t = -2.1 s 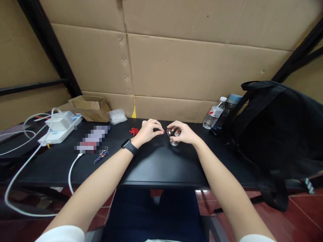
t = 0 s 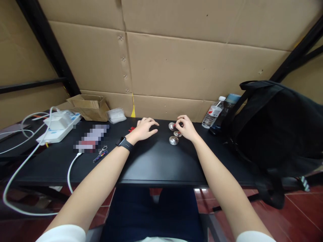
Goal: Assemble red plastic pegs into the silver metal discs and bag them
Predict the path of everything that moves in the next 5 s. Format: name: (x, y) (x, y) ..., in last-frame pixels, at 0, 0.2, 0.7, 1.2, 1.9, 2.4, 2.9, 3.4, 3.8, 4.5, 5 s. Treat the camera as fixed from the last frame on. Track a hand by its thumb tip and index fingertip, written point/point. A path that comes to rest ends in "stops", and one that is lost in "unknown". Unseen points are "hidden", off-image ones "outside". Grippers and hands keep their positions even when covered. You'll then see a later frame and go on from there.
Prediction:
silver metal disc: (172, 126) (170, 131) (166, 137) (166, 137) (166, 137) (166, 137) (166, 137) (166, 137) (166, 137) (163, 125) (165, 125)
silver metal disc: (177, 134) (177, 134) (177, 134) (177, 134) (177, 134) (177, 133) (177, 134) (179, 134) (178, 133) (169, 123) (167, 125)
clear plastic bag: hidden hidden hidden hidden (157, 119) (163, 126) stops
red plastic peg: (168, 132) (170, 131) (165, 135) (165, 135) (165, 135) hidden hidden hidden hidden (162, 125) (164, 123)
left hand: (158, 130)/(159, 126) (157, 133)/(158, 131) (139, 122)/(138, 116) (115, 120)/(117, 118) (154, 120)/(158, 118) (165, 136)/(169, 138) (166, 135)/(165, 138) (161, 135)/(160, 137) (161, 133)/(162, 134) (159, 125)/(160, 126) (162, 125)/(162, 126)
right hand: (176, 124)/(176, 126) (173, 128)/(173, 130) (168, 130)/(167, 131) (173, 128)/(172, 127) (179, 131)/(177, 128) (181, 133)/(177, 133) (182, 132)/(180, 133) (182, 132)/(181, 133) (181, 130)/(180, 133) (171, 123)/(169, 125) (166, 125)/(168, 126)

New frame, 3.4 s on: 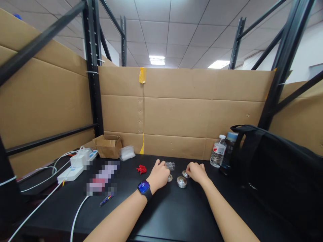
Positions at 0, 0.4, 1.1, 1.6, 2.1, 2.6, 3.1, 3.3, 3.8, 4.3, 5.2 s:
silver metal disc: (170, 178) (170, 178) (169, 164) (170, 164) (177, 162) (185, 162) (176, 170) (175, 170) (177, 170) stops
silver metal disc: (185, 174) (185, 173) (174, 162) (172, 164) (177, 161) (185, 162) (176, 170) (175, 170) (177, 170) stops
red plastic peg: hidden hidden (168, 164) (170, 162) (172, 160) (180, 160) hidden hidden hidden (174, 166) hidden
left hand: (167, 175)/(167, 177) (167, 172)/(169, 174) (165, 164)/(166, 164) (168, 163)/(168, 164) (164, 163)/(165, 160) (166, 176)/(169, 173) (165, 176)/(171, 174) stops
right hand: (189, 171)/(188, 173) (188, 170)/(187, 173) (176, 162)/(175, 163) (172, 164)/(173, 165) (177, 160)/(176, 155) (182, 160)/(183, 155) (179, 170)/(176, 167) (179, 169)/(177, 167) (173, 175)/(174, 169) (175, 171)/(177, 169) (175, 171)/(176, 164)

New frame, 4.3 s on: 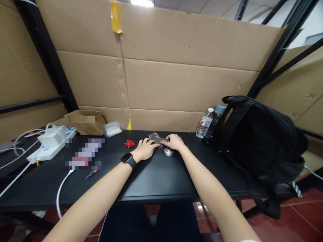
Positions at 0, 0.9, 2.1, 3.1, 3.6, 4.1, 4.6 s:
silver metal disc: (166, 141) (166, 140) (165, 142) (159, 140) (156, 144) (155, 144) (154, 143)
silver metal disc: (167, 141) (166, 140) (165, 142) (160, 140) (157, 144) (156, 144) (154, 143)
clear plastic bag: (155, 138) (156, 138) (156, 139) (157, 141) (156, 145) (155, 144) (154, 143)
left hand: (153, 149)/(161, 146) (153, 148)/(161, 146) (154, 148)/(162, 147) (153, 149)/(161, 149) (144, 147)/(153, 150) (151, 143)/(151, 143) (149, 140)/(150, 140)
right hand: (164, 143)/(166, 141) (164, 143)/(164, 137) (162, 145)/(162, 142) (162, 140)/(165, 139) (157, 142)/(158, 142) (161, 150)/(157, 144) (159, 146)/(157, 139)

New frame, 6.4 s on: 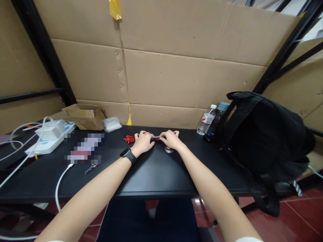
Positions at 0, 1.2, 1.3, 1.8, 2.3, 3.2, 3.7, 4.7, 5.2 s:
silver metal disc: (155, 138) (148, 125) (139, 124) (135, 127) (133, 127) stops
silver metal disc: (156, 138) (148, 125) (139, 124) (136, 127) hidden hidden hidden hidden hidden
clear plastic bag: (155, 138) (147, 125) (138, 124) (135, 127) (132, 127) stops
silver metal disc: hidden hidden hidden (169, 148) (169, 146) (168, 146) (169, 146) (169, 146) (164, 134)
red plastic peg: hidden hidden hidden hidden hidden hidden (150, 143) (156, 141) (157, 137)
left hand: (154, 142)/(155, 140) (144, 127)/(142, 127) (136, 126)/(134, 125) (133, 127)/(129, 126) (131, 140)/(131, 138) (128, 138)/(129, 140) (147, 142)/(147, 143) (155, 140)/(154, 141) (157, 137)/(156, 132)
right hand: (160, 138)/(159, 139) (164, 132)/(165, 125) (166, 132)/(166, 125) (168, 132)/(167, 126) (168, 151)/(164, 143) (170, 153)/(166, 145) (171, 151)/(166, 146) (170, 149)/(167, 142) (164, 140)/(163, 130)

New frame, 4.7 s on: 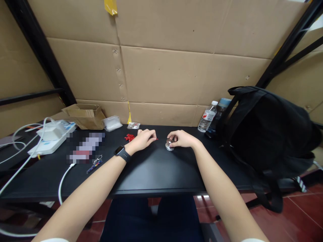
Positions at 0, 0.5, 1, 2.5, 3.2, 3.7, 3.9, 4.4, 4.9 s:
silver metal disc: (170, 144) (165, 132) (159, 131) (157, 130) (159, 133) (160, 133) (160, 133) (161, 140) (169, 137)
red plastic peg: (156, 139) (158, 135) (157, 134) (156, 130) hidden hidden hidden (159, 140) hidden
left hand: (155, 138)/(155, 139) (157, 135)/(157, 130) (157, 133)/(157, 131) (156, 131)/(156, 133) (157, 132)/(156, 134) (158, 133)/(159, 136) (158, 133)/(157, 135) (160, 144)/(159, 141) (137, 133)/(137, 133)
right hand: (171, 147)/(168, 140) (164, 138)/(163, 128) (159, 138)/(160, 127) (158, 137)/(162, 130) (159, 136)/(159, 131) (160, 134)/(159, 134) (160, 135)/(160, 137) (160, 139)/(161, 141) (172, 134)/(172, 136)

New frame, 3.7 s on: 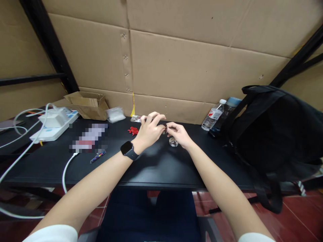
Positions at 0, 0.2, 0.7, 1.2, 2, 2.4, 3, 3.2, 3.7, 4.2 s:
silver metal disc: (166, 128) (166, 128) (166, 135) (173, 133) hidden hidden hidden hidden hidden hidden
silver metal disc: (173, 142) (173, 142) (173, 142) (173, 142) (173, 141) (174, 141) (174, 140) (173, 140) (172, 138) (170, 132)
red plastic peg: hidden hidden hidden hidden hidden hidden hidden (152, 132) (156, 133) (159, 128)
left hand: (164, 128)/(164, 131) (164, 128)/(163, 130) (165, 140)/(163, 137) (141, 126)/(141, 127) (136, 134)/(138, 133) (136, 134)/(137, 133) (144, 131)/(144, 131) (150, 132)/(150, 132) (155, 133)/(157, 131) (159, 126)/(158, 128)
right hand: (166, 129)/(165, 129) (166, 130)/(166, 132) (165, 134)/(166, 136) (176, 130)/(176, 132) (176, 148)/(171, 139) (176, 147)/(171, 139) (176, 147)/(171, 139) (176, 146)/(171, 138) (174, 145)/(170, 137) (170, 139)/(168, 128)

